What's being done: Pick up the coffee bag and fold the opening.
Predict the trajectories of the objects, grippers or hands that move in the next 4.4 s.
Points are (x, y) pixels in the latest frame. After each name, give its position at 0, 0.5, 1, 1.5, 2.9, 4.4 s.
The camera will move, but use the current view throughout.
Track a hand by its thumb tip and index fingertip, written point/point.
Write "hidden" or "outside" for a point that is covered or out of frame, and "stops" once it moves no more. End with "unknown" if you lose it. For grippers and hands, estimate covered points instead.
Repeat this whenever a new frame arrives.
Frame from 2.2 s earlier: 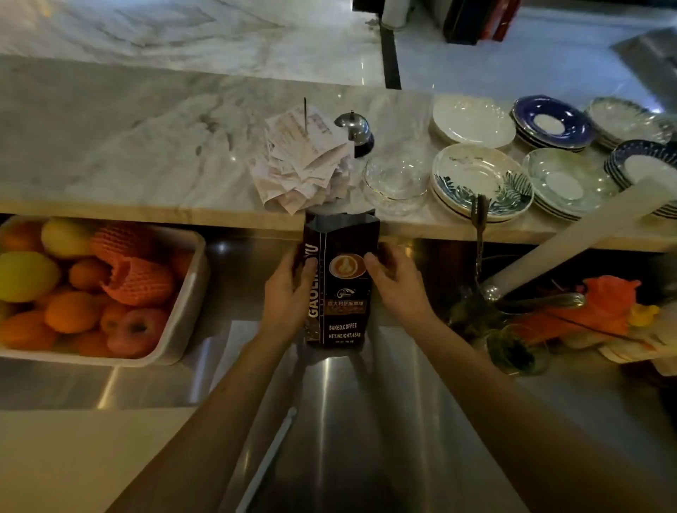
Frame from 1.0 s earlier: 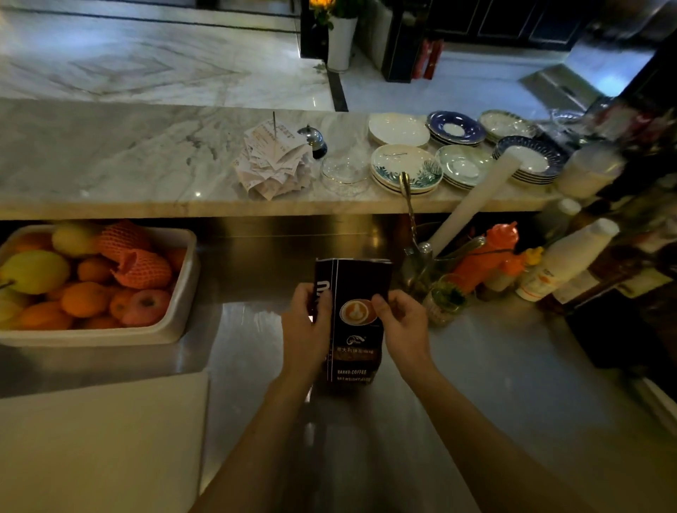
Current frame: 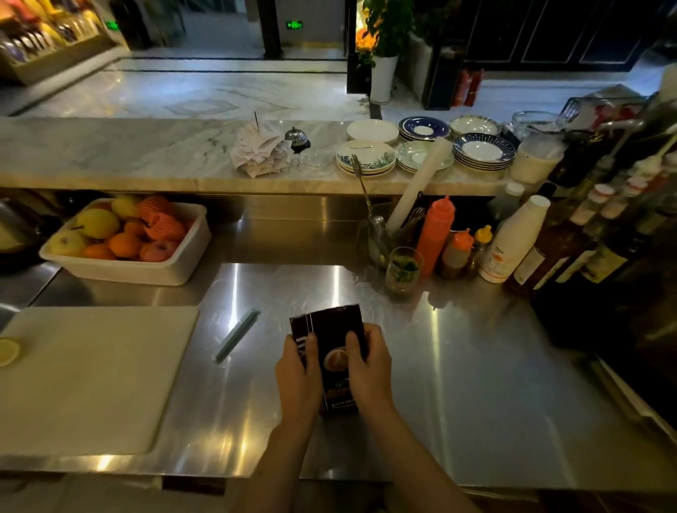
black coffee bag: (332, 358) (307, 367) (296, 340) (289, 336) (288, 326) (280, 333)
left hand: (310, 335)/(314, 339) (299, 310)/(287, 312) (276, 284)/(281, 293) (253, 275)/(270, 292) (274, 290)/(284, 283) (282, 297)/(285, 298)
right hand: (353, 333)/(351, 329) (324, 308)/(336, 309) (309, 274)/(323, 279) (324, 264)/(318, 275) (313, 293)/(302, 273) (290, 286)/(288, 282)

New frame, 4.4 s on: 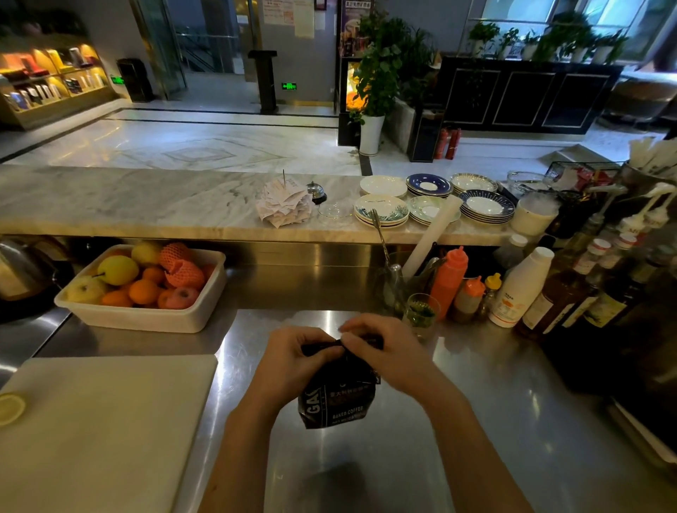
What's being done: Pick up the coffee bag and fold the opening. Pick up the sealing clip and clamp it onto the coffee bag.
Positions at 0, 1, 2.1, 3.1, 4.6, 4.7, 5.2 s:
black coffee bag: (338, 385) (347, 379) (351, 359) (356, 370) (260, 419) (260, 421) (272, 416)
left hand: (338, 348)/(341, 349) (329, 343)/(346, 337) (337, 332)/(339, 317) (338, 341)/(343, 322) (250, 414)/(255, 403) (248, 415)/(253, 403) (252, 424)/(256, 412)
right hand: (347, 337)/(343, 333) (372, 331)/(361, 334) (367, 322)/(365, 309) (368, 330)/(366, 324) (294, 367)/(284, 360) (286, 357)/(280, 349) (260, 380)/(252, 382)

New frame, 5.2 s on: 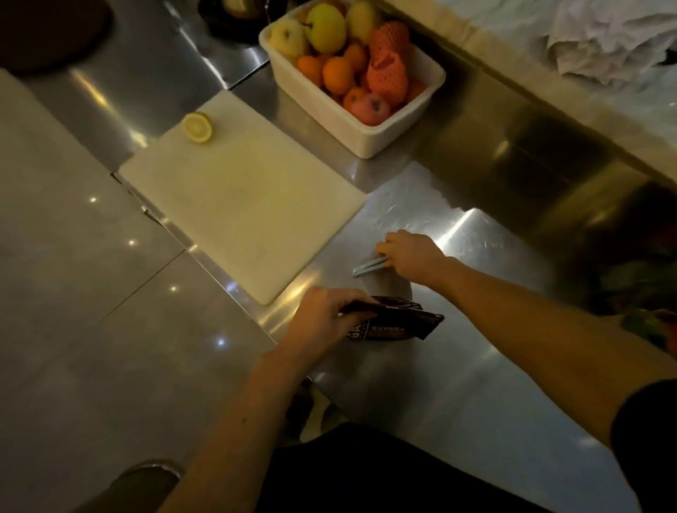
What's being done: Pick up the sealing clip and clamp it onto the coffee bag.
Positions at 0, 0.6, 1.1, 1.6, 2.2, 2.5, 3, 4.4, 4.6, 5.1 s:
black coffee bag: (389, 320) (392, 323) (395, 312) (401, 328) (422, 354) stops
light blue sealing clip: (374, 263) (476, 264) (565, 345) (552, 407) (559, 452) (534, 404) (443, 367) (444, 347) (446, 344) (448, 340)
left hand: (366, 312)/(377, 304) (373, 308)/(382, 303) (383, 291)/(398, 290) (395, 309)/(407, 305) (409, 334)/(423, 330) (409, 335)/(422, 331) (413, 338)/(425, 333) (426, 333)/(429, 325) (432, 333)/(436, 330) (445, 322)/(437, 321)
right hand: (389, 257)/(382, 252) (457, 269)/(463, 253) (569, 323)/(550, 323) (589, 374)/(564, 360) (598, 417)/(573, 399) (560, 385)/(548, 375) (504, 352)/(483, 333) (491, 350)/(477, 341) (488, 349)/(474, 339) (472, 348)/(464, 331)

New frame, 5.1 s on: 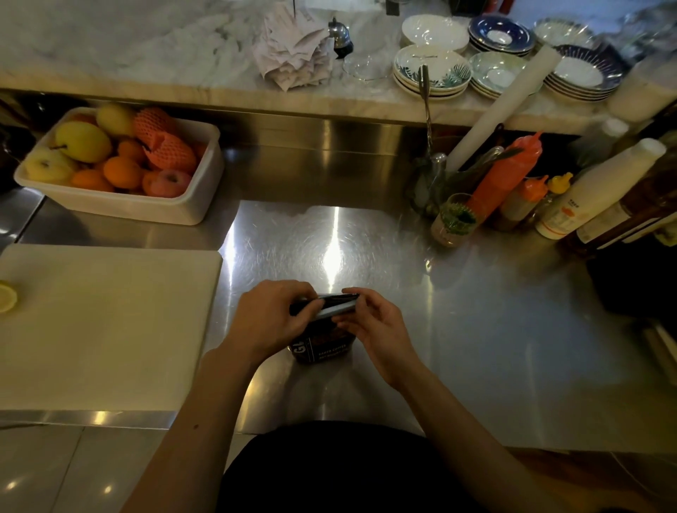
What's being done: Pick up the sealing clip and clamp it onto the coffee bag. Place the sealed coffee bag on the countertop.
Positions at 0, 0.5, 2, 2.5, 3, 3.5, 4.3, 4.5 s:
black coffee bag: (323, 332) (322, 332) (324, 333) (321, 341) (320, 352) (308, 336) (570, 408) outside
light blue sealing clip: (331, 309) (332, 307) (322, 308) (310, 315) (313, 330) (313, 316) (591, 378) outside
left hand: (320, 298)/(317, 301) (323, 297)/(320, 300) (295, 314)/(295, 306) (302, 321)/(303, 315) (289, 320)/(291, 315) (283, 318)/(285, 306) (541, 363)/(568, 351) outside
right hand: (353, 301)/(342, 295) (342, 308)/(344, 300) (354, 306)/(354, 304) (311, 320)/(308, 304) (325, 317)/(323, 312) (350, 324)/(341, 311) (635, 426)/(663, 417) outside

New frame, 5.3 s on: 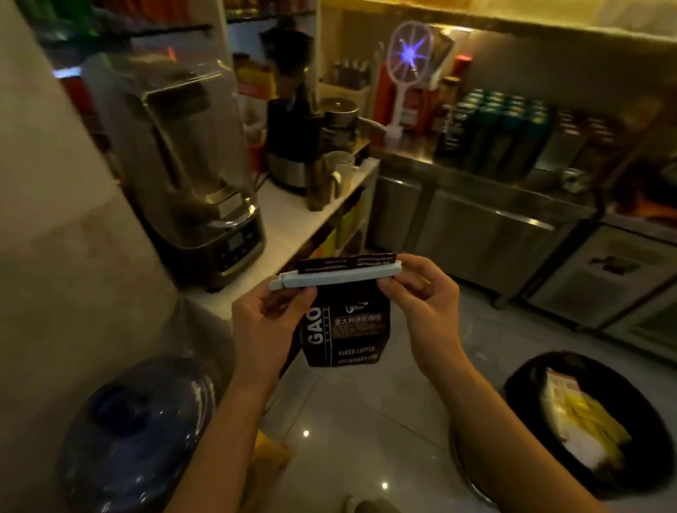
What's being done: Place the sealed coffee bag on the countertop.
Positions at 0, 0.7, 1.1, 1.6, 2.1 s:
black coffee bag: (345, 315) (478, 180) (469, 140) (464, 119) (456, 128)
light blue sealing clip: (336, 276) (478, 161) (471, 126) (466, 110) (456, 121)
left hand: (310, 290)/(309, 276) (462, 163)/(466, 152) (460, 123)/(462, 116) (457, 111)/(458, 106) (449, 121)/(451, 117)
right hand: (380, 282)/(387, 261) (503, 167)/(510, 156) (489, 128)/(495, 123) (479, 114)/(482, 111) (468, 125)/(469, 123)

